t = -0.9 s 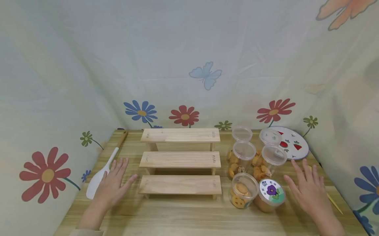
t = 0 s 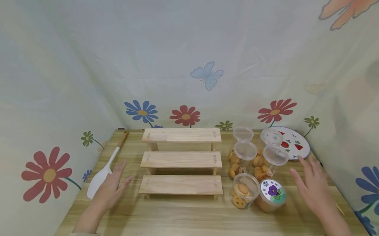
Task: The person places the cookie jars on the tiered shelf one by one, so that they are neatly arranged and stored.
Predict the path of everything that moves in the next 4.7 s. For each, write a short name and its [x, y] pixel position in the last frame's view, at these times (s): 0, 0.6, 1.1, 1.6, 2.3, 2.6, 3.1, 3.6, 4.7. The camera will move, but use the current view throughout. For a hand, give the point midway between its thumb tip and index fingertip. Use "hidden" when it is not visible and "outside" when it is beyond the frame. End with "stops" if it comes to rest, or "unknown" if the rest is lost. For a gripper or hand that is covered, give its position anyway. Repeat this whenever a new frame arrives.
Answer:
tall clear jar of golden cookies: [269, 164] [269, 164] [269, 164] [269, 164] [270, 163] [271, 162] [275, 158] [281, 155] [288, 151]
left hand: [127, 167] [132, 175] [139, 176] [142, 177] stops
right hand: [290, 161] [278, 156] [270, 158] [269, 157] [270, 157] [272, 154] [275, 150] [280, 145] [290, 140]

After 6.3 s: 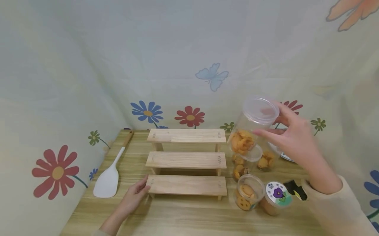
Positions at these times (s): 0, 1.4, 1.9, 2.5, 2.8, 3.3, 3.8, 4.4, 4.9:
tall clear jar of golden cookies: [252, 127] [196, 124] [187, 119] [177, 116] [174, 116] stops
right hand: [253, 118] [196, 114] [187, 109] [175, 104] [171, 104] [170, 103] [167, 103] [171, 99] [179, 104]

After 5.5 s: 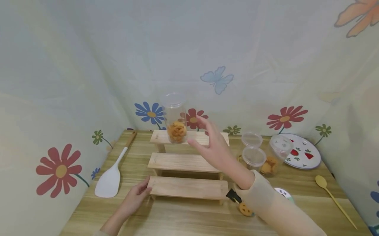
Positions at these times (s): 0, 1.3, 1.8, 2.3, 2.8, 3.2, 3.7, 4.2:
right hand: [189, 127] [241, 148] [251, 153] [252, 155] [249, 158] [249, 157] [248, 157] [247, 154]

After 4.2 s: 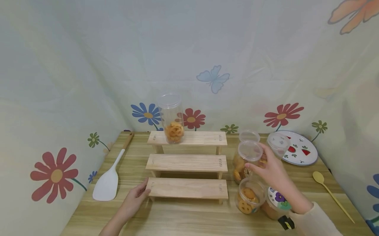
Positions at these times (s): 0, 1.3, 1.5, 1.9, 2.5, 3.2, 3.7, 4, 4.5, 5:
tall clear jar of brown and golden cookies: [245, 163] [249, 151] [249, 148] [247, 144] [238, 133] [221, 122] [211, 119] [207, 118] stops
right hand: [245, 153] [250, 142] [251, 139] [249, 135] [240, 124] [222, 111] [212, 106] [206, 105] [204, 103] [205, 102]

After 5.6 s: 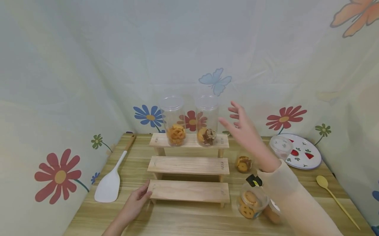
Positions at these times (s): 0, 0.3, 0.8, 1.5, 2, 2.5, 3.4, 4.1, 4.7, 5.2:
slim clear jar of round cookies: [246, 156] [246, 156] [246, 156] [246, 156] [246, 156] [246, 154] [247, 154] [246, 152] [246, 148] [245, 148]
right hand: [221, 109] [233, 112] [246, 123] [250, 136] [248, 137] [247, 138] [247, 140] [246, 137] [249, 133] [250, 132]

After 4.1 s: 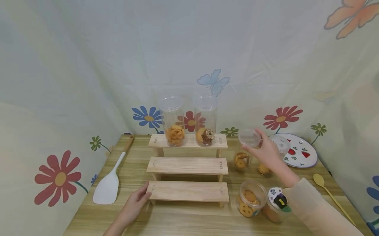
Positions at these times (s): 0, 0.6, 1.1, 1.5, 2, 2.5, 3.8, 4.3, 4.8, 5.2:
slim clear jar of round cookies: [245, 149] [247, 145] [248, 144] [247, 145] [239, 150] [225, 156] [191, 149] [179, 152] [172, 152] [172, 150]
right hand: [244, 137] [247, 133] [248, 132] [247, 134] [238, 139] [225, 143] [188, 135] [176, 137] [168, 137] [167, 136]

